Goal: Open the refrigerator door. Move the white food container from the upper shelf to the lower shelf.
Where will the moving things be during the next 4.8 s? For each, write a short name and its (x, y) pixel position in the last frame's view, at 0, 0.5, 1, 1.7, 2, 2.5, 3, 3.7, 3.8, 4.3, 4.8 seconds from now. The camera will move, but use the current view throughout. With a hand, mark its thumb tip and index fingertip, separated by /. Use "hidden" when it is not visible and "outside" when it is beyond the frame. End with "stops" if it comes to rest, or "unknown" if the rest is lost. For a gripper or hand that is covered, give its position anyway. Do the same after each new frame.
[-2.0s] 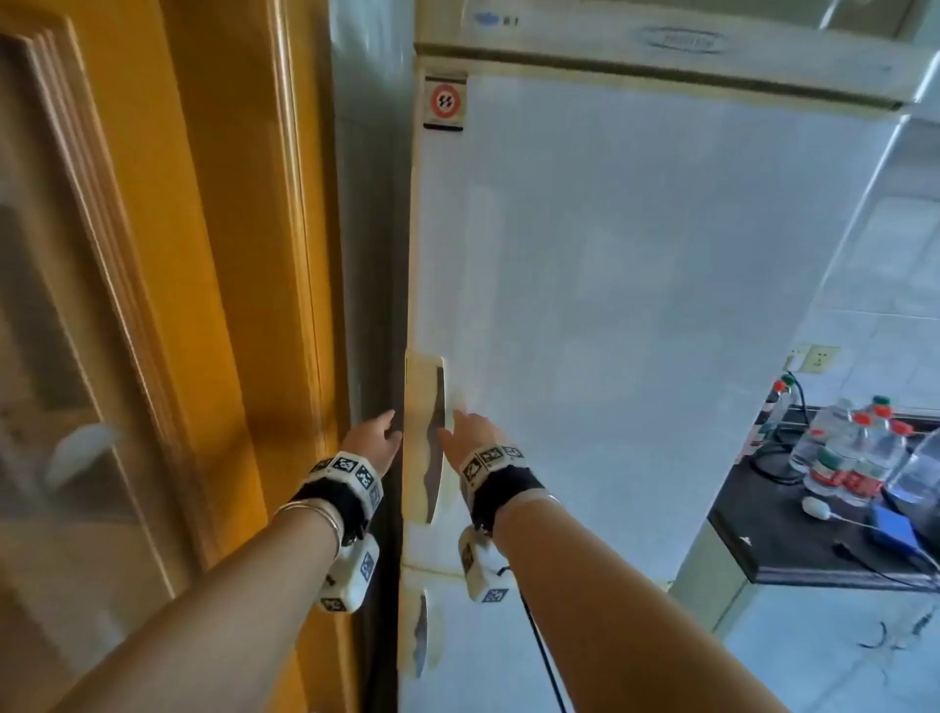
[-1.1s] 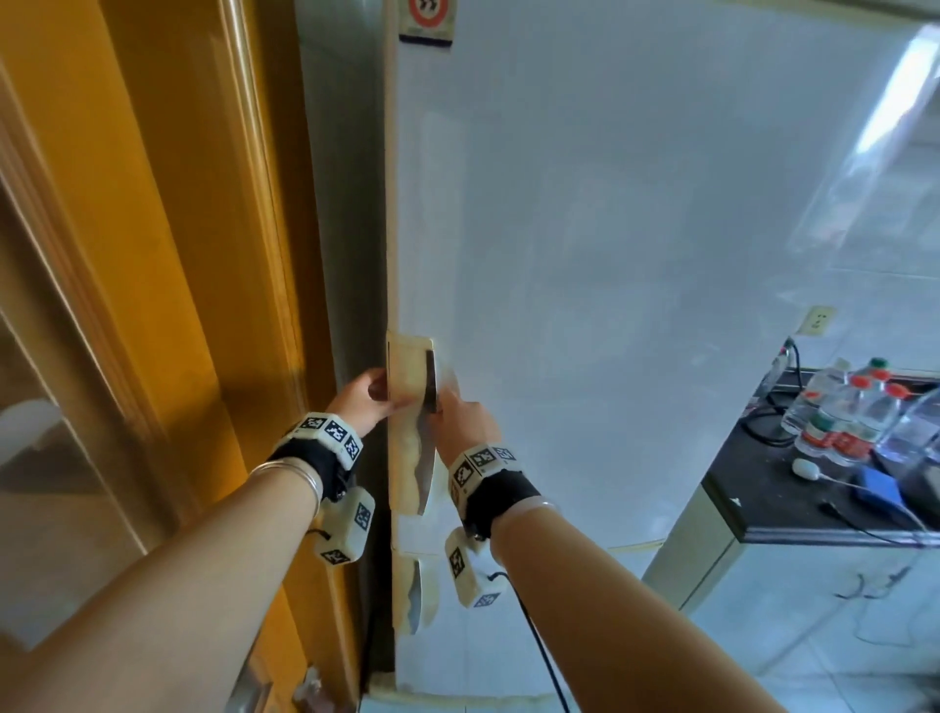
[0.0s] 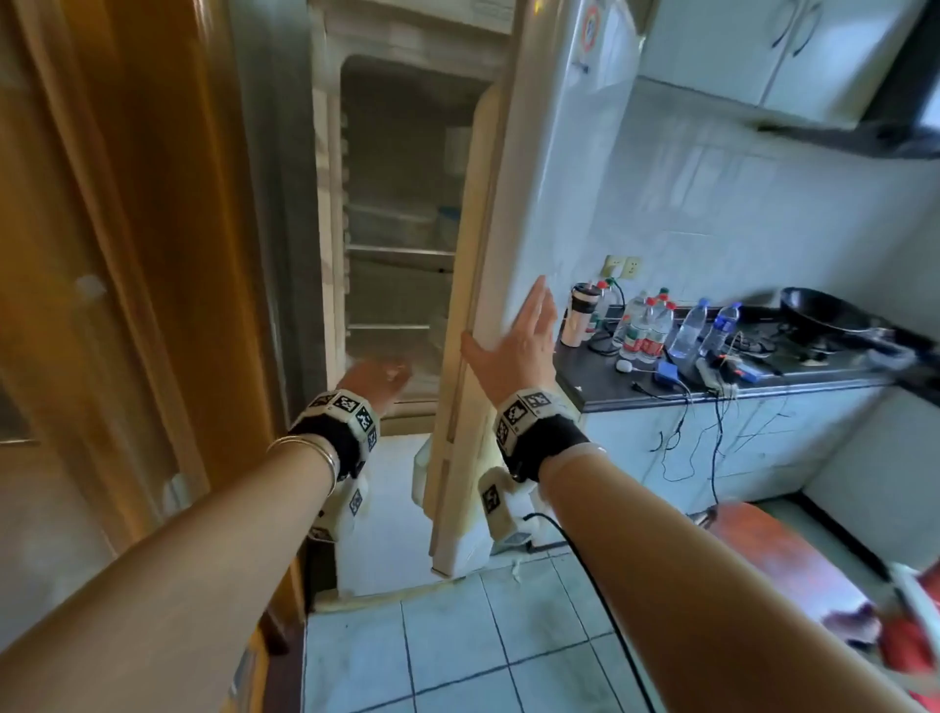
white refrigerator door: (529, 257) (627, 301) (675, 307) (587, 246) stops
left hand: (408, 368)/(407, 362) (514, 394)/(502, 378) (578, 408)/(560, 401) (456, 391)/(451, 384) (393, 384)/(392, 376) (415, 315)/(412, 318) (413, 223)/(412, 220) (399, 206)/(393, 209) (399, 205)/(393, 209) (396, 211)/(393, 212) (388, 215)/(387, 213)
right hand: (466, 332)/(545, 277) (675, 378)/(714, 351) (844, 405)/(875, 373) (566, 396)/(578, 380) (466, 405)/(481, 394) (445, 334)/(453, 324) (436, 227)/(436, 231) (420, 207)/(430, 212) (419, 206)/(430, 209) (439, 213)/(433, 202) (429, 212)/(425, 207)

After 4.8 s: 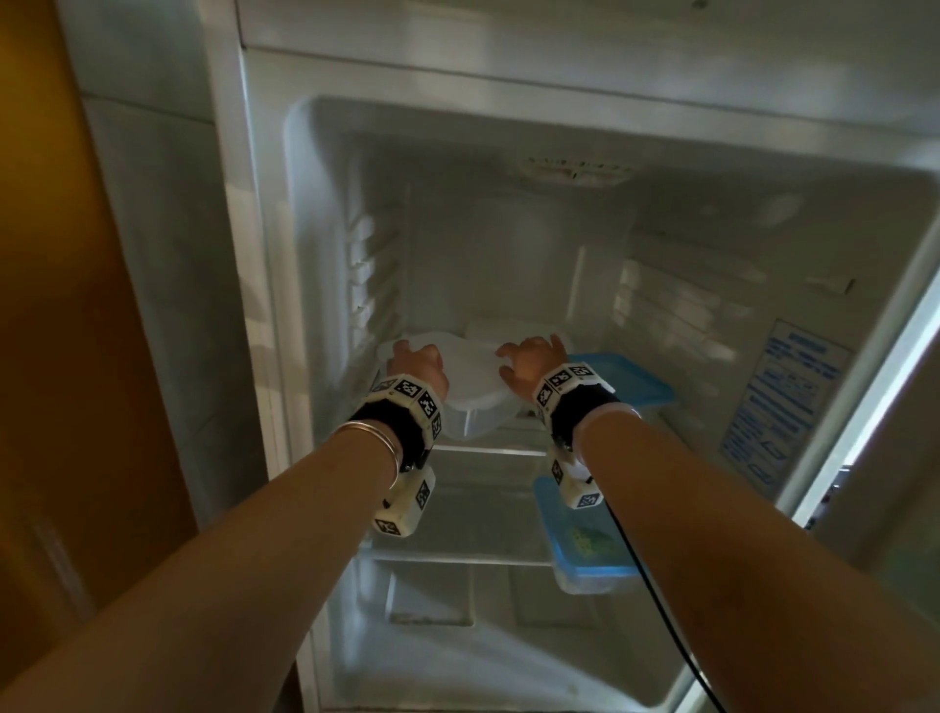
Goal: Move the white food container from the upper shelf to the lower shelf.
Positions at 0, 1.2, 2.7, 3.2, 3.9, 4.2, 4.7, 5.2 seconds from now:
white food container: (458, 379) (454, 380) (475, 450) (476, 547) (449, 530) (437, 502) (432, 499) (428, 503)
left hand: (430, 378)/(434, 367) (417, 373)/(414, 370) (457, 452)/(410, 430) (456, 554)/(403, 503) (436, 538)/(394, 511) (423, 510)/(384, 480) (418, 492)/(391, 471) (410, 499)/(404, 471)
right hand: (507, 364)/(503, 350) (504, 368)/(501, 352) (503, 446)/(525, 419) (513, 551)/(546, 514) (487, 536)/(504, 507) (465, 511)/(484, 480) (446, 511)/(475, 477) (434, 507)/(467, 472)

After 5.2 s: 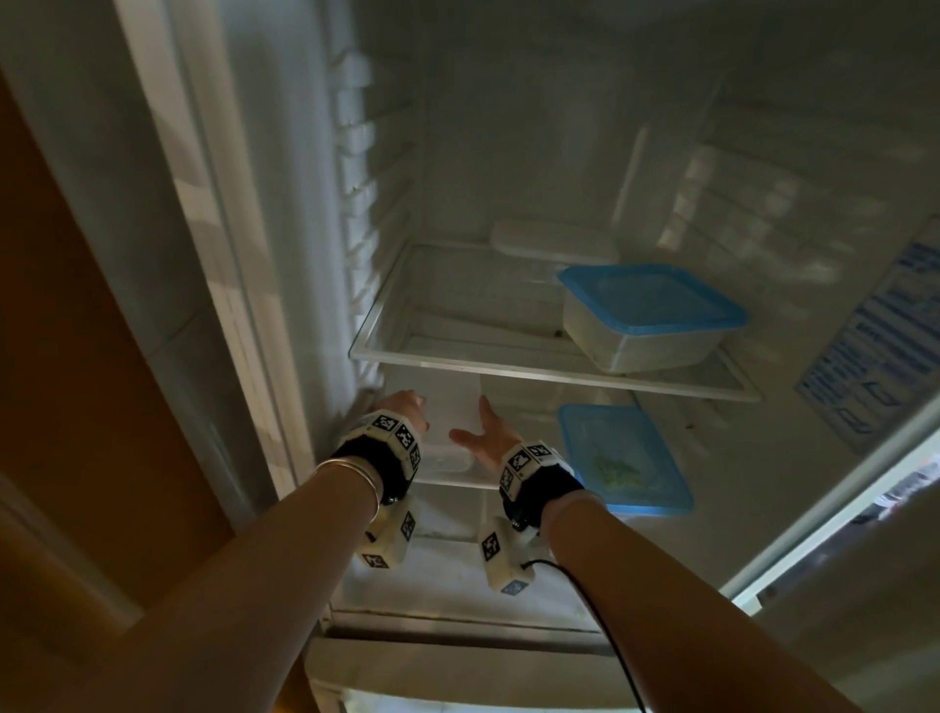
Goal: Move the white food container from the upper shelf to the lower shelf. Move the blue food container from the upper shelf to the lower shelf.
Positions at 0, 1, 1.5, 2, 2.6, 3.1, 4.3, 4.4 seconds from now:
white food container: (441, 426) (429, 459) stops
blue-lidded food container: (648, 316) (648, 316) (629, 305) (636, 300) (651, 304) (669, 310) (665, 309) (661, 310)
left hand: (421, 422)/(416, 392) (477, 397)/(470, 389) (527, 319)/(531, 310) (595, 267)/(574, 258) (594, 291)/(583, 293) (643, 312)/(642, 314) (642, 300)/(632, 309) (637, 304)/(627, 317)
right hand: (447, 431)/(485, 396) (487, 402)/(497, 385) (652, 297)/(647, 311) (672, 308)/(706, 295) (679, 317)/(711, 315) (716, 315)/(719, 329) (727, 313)/(737, 321) (722, 309)/(729, 315)

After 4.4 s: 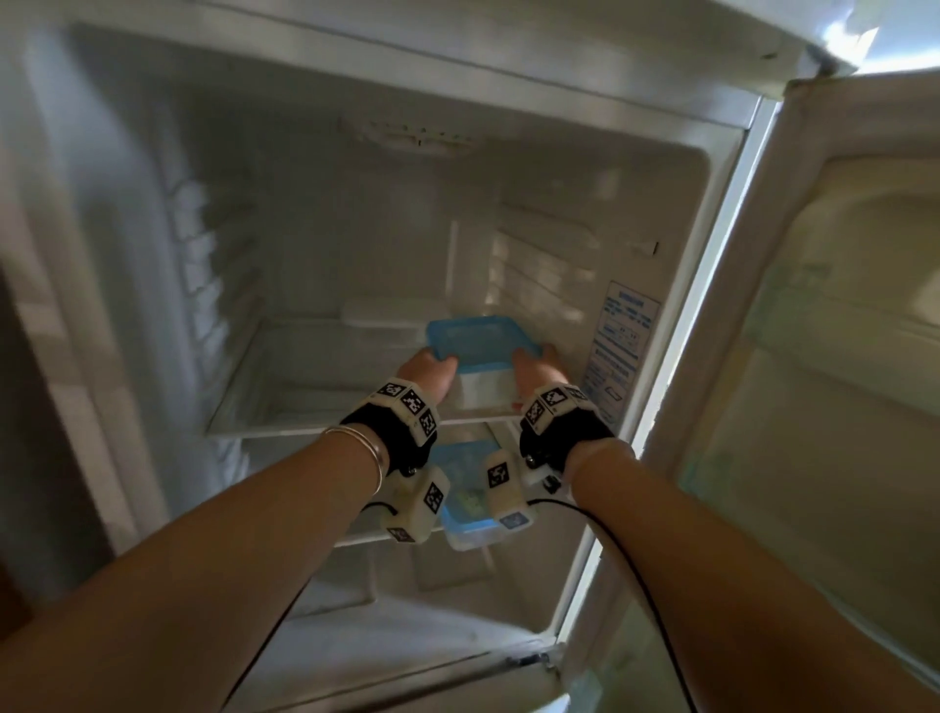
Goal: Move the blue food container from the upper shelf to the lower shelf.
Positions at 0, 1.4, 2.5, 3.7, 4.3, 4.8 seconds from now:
blue-lidded food container: (483, 357) (387, 515) (399, 503) (394, 491) (388, 464) (386, 460)
left hand: (455, 356)/(454, 366) (339, 537)/(336, 514) (360, 515)/(365, 503) (397, 532)/(381, 499) (375, 502)/(374, 474) (376, 495)/(375, 482)
right hand: (512, 352)/(523, 355) (431, 530)/(448, 510) (426, 505)/(447, 496) (392, 534)/(408, 487) (387, 497)/(399, 459) (392, 486)/(399, 474)

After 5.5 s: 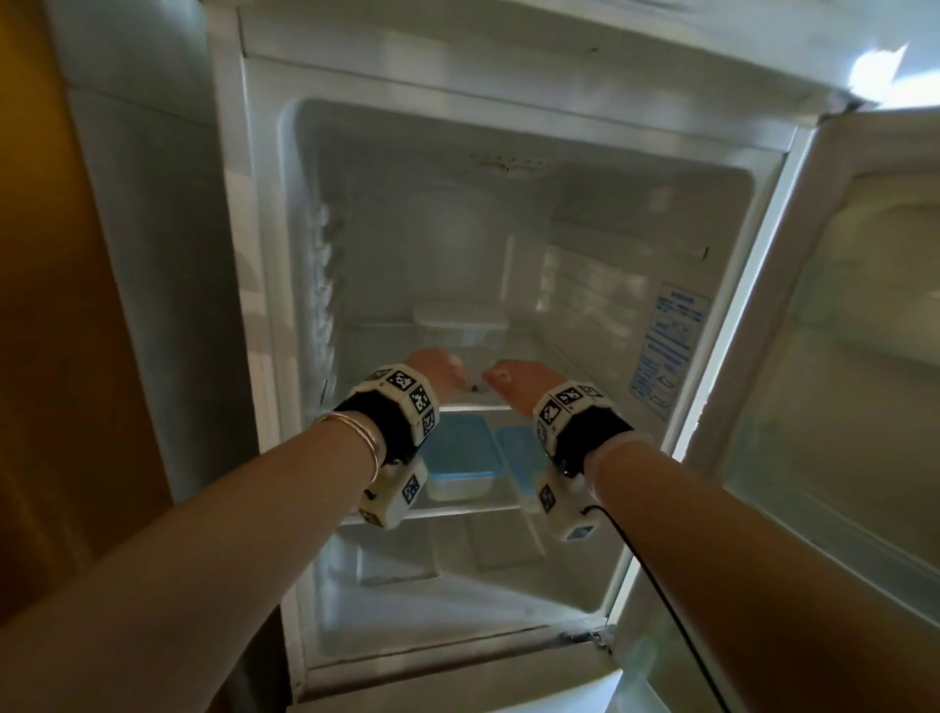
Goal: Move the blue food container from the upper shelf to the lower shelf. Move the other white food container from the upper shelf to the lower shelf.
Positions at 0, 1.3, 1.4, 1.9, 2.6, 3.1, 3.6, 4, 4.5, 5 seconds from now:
white food container: (460, 323) (463, 327) (463, 330) (464, 354) (486, 355) (486, 354) (489, 350) (517, 397) (510, 468) (423, 450)
left hand: (458, 370)/(458, 372) (431, 311)/(413, 306) (428, 314)/(412, 309) (423, 339)/(411, 333) (442, 344)/(452, 356) (453, 342)/(439, 351) (473, 354)/(452, 363) (492, 389)/(476, 394) (481, 467)/(467, 461) (387, 455)/(380, 464)
right hand: (486, 375)/(493, 382) (490, 319)/(506, 326) (492, 327)/(507, 331) (500, 346)/(514, 334) (505, 343)/(530, 338) (520, 354)/(528, 357) (516, 346)/(522, 344) (560, 384)/(562, 383) (559, 455)/(560, 451) (456, 452)/(451, 453)

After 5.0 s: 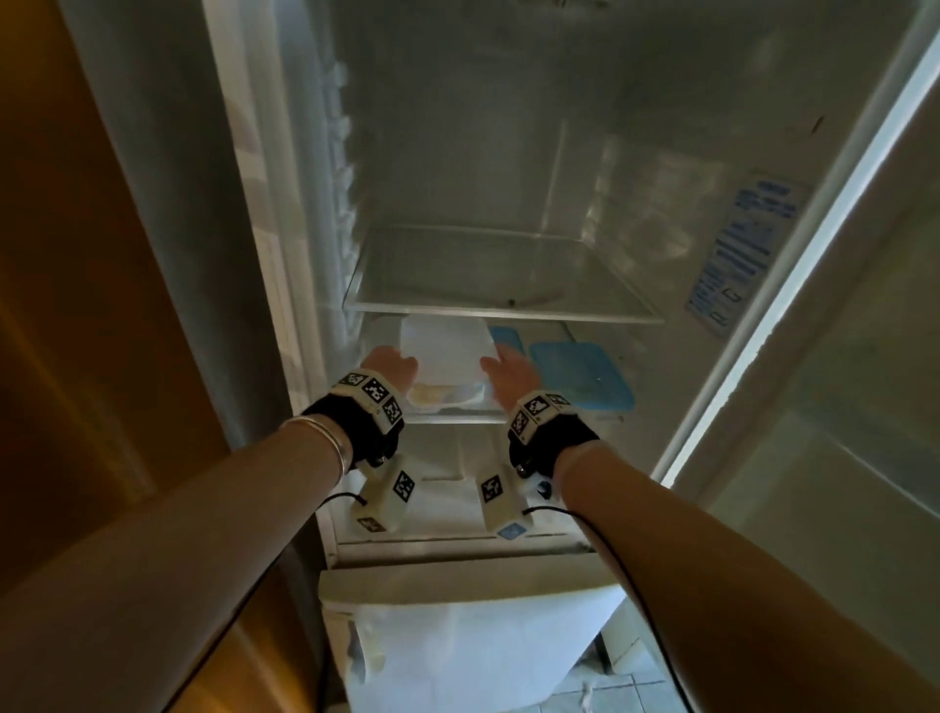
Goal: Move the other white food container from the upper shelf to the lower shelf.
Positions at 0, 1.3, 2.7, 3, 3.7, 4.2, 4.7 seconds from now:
white food container: (446, 359) (421, 355) (405, 352) stops
blue-lidded food container: (582, 378) (582, 378) (580, 371) (578, 367) (572, 356) (575, 357) (579, 360)
left hand: (409, 360)/(402, 370) (417, 348)/(401, 337) (567, 388)/(556, 384) (562, 397)/(557, 374) (552, 388)/(550, 372) (553, 388)/(551, 375) (547, 381)/(539, 369)
right hand: (481, 362)/(476, 364) (419, 355)/(444, 328) (582, 403)/(581, 379) (581, 404)/(580, 373) (578, 390)/(574, 363) (582, 394)/(575, 367) (577, 393)/(577, 374)

